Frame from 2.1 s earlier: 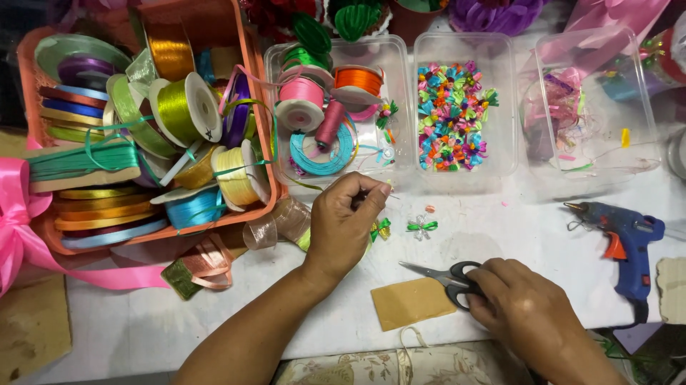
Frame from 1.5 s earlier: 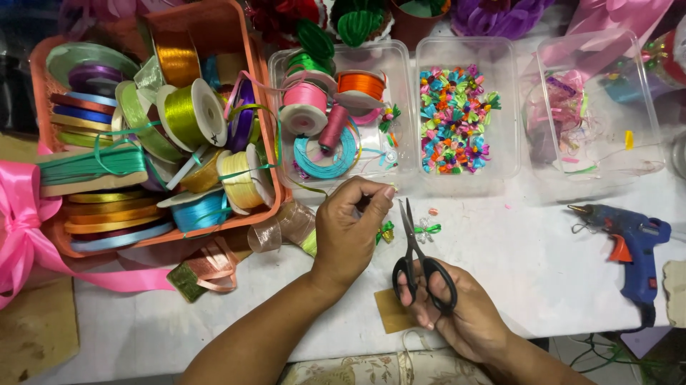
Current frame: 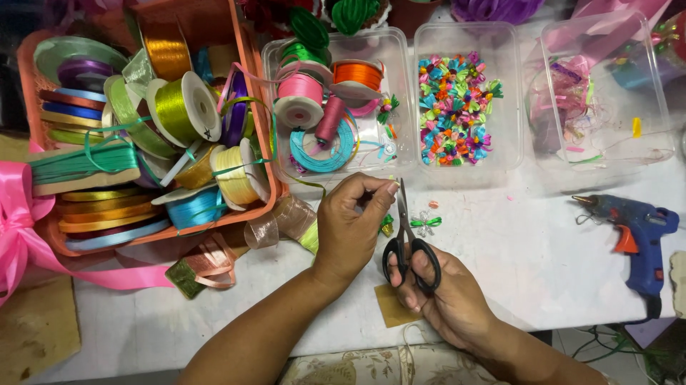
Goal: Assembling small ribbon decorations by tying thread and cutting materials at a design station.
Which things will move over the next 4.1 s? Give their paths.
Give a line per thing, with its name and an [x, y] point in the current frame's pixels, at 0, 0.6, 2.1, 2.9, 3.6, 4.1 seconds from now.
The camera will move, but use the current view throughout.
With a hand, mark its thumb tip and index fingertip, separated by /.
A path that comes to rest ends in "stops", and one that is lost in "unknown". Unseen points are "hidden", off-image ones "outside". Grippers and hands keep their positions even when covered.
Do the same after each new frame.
black-handled scissors: [406, 237] [431, 238] [443, 175] [453, 215] stops
small pale green ribbon piece: [396, 183] [394, 182] [410, 190] [401, 179] [405, 181] [407, 184]
left hand: [391, 186]/[392, 192] [390, 183]/[390, 192] [401, 200]/[405, 191] [392, 190]/[398, 179] [396, 191]/[400, 181] [399, 193]/[404, 182]
right hand: [418, 253]/[393, 263] [437, 263]/[415, 260] [412, 190]/[438, 167] [453, 249]/[478, 225] [458, 239]/[473, 227] [454, 241]/[474, 229]

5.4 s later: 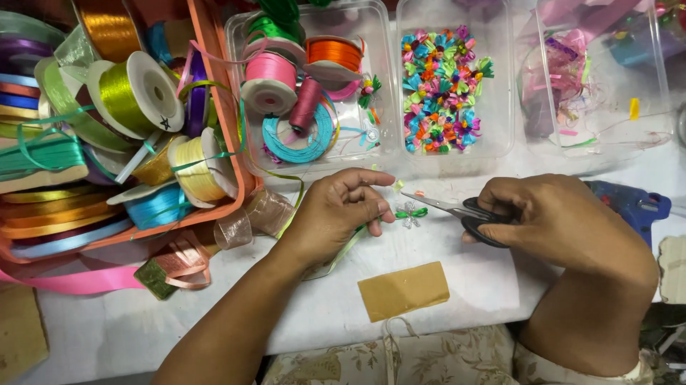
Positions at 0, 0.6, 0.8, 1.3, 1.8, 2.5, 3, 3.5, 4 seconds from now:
black-handled scissors: [463, 213] [439, 259] stops
card of yellow-green and sheer ribbon: [270, 214] [270, 214] [270, 214] [270, 214] [270, 214] [302, 239] [310, 247] [310, 247] [336, 241]
left hand: [385, 203]/[394, 183] [376, 213]/[387, 195] [371, 205]/[384, 193] [377, 216]/[378, 219] [361, 203]/[360, 215] [291, 267]/[300, 244] [298, 245]/[298, 233] [301, 257]/[300, 250] [327, 249]/[328, 251]
right hand: [479, 232]/[497, 223] [463, 273]/[461, 259] [486, 288]/[455, 244] [482, 275]/[464, 268] [449, 249]/[454, 243] [380, 223]/[368, 217] [345, 238]/[348, 240] [364, 225]/[360, 221] [357, 250]/[353, 219]

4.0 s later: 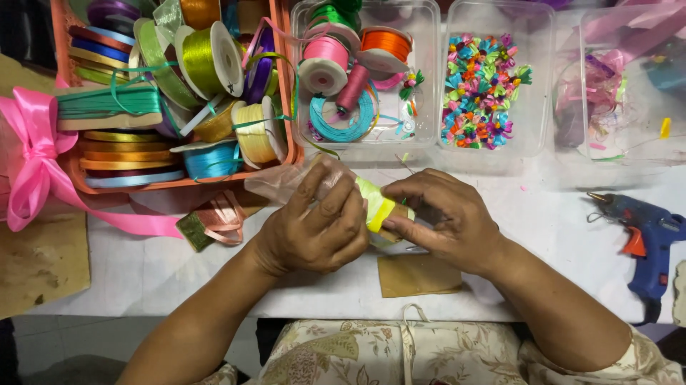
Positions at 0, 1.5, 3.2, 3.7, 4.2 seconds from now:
card of yellow-green and sheer ribbon: [369, 203] [185, 17] hidden hidden hidden
light green sheer ribbon spool: [163, 62] hidden hidden [143, 40] [146, 42]
left hand: [363, 206]/[361, 212] [215, 83]/[203, 56] [265, 53]/[252, 39] [276, 58]/[250, 60] [270, 76]/[261, 51]
right hand: [385, 218]/[385, 189] [428, 191]/[424, 155] unknown

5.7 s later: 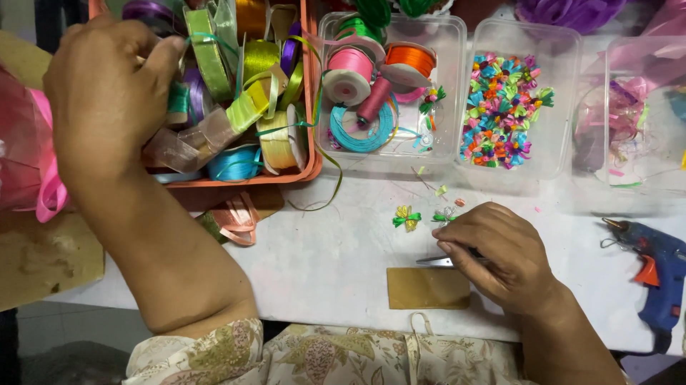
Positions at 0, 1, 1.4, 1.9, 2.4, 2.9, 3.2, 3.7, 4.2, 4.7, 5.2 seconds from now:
card of yellow-green and sheer ribbon: [241, 112] [241, 112] [241, 112] [245, 111] [216, 61] [230, 44] [258, 102] stops
teal ribbon wound on cardboard: [177, 104] [177, 104] [177, 104] [177, 104] [177, 104] [177, 104] [177, 104] [177, 104] [157, 117] [169, 121] [162, 140]
left hand: [183, 49]/[163, 66] [196, 105]/[187, 95] [248, 138]/[196, 104] [245, 144]/[222, 126] [196, 77]/[159, 87] [212, 47]/[182, 57] [159, 57]/[145, 70] [194, 96]/[215, 97] [116, 116]/[116, 81] [133, 90]/[113, 107] [137, 107]/[127, 92]

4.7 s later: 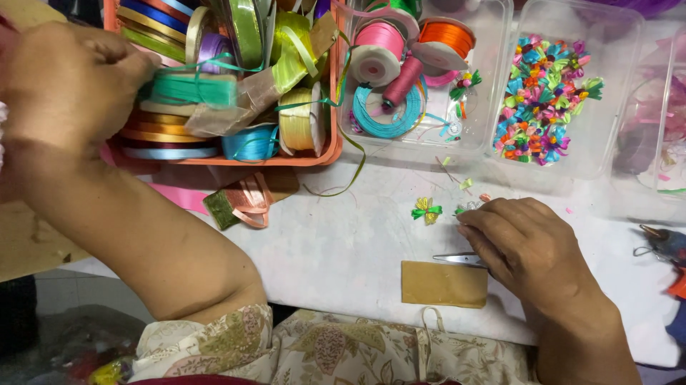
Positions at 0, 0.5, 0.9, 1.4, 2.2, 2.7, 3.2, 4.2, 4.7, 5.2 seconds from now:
teal ribbon wound on cardboard: [188, 91] [180, 112] [175, 96] stops
pink ribbon spool with white core: [161, 56] [161, 56] [159, 58] [154, 46] [159, 14] [458, 202] [450, 226] [384, 86] outside [186, 31]
orange ribbon spool: [445, 42] [445, 42] [445, 42] [445, 42] [445, 42] [445, 42] [445, 42] [445, 42] [439, 40] [439, 85]
left hand: [149, 56]/[127, 74] [152, 76]/[142, 59] [141, 70]/[149, 44] [114, 54]/[133, 32] [141, 38]/[151, 36] [422, 201]/[419, 192] [419, 242]/[414, 218] [338, 101]/[334, 97] [146, 22]/[125, 17] [202, 34]/[181, 57]
right hand: [467, 231]/[466, 220] [466, 231]/[466, 220] [464, 230]/[465, 218] [465, 230]/[467, 218] [489, 206]/[493, 201] [483, 235]/[485, 207] [470, 238]/[472, 227] [508, 211]/[507, 202] [446, 69]/[452, 16] [443, 84]/[441, 67]

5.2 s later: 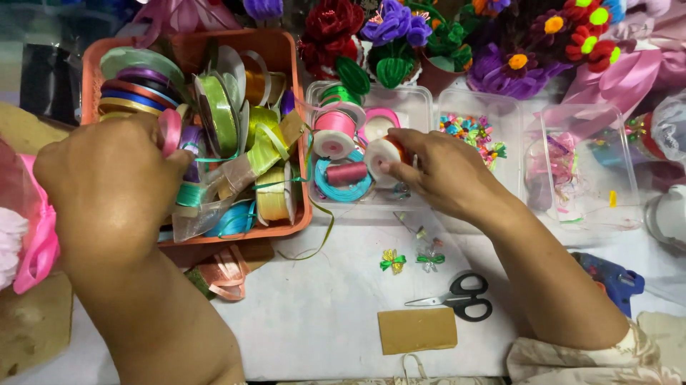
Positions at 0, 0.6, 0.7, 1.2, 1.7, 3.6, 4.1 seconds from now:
orange ribbon spool: [388, 158] [399, 178] stops
thin bright pink ribbon coil: [378, 124] [367, 132] [367, 132] [389, 109] [415, 178] [377, 244] [459, 224]
left hand: [182, 131]/[159, 150] [188, 147]/[155, 149] [189, 146]/[155, 146] [188, 146]/[152, 148] [405, 196]/[400, 168] [357, 248]/[351, 240] [413, 248]/[406, 255]
right hand: [391, 159]/[387, 144] [379, 125]/[390, 118] [378, 124]/[386, 122] [399, 119]/[405, 123] [427, 186]/[404, 169] [566, 258]/[557, 258] [425, 237]/[431, 236]

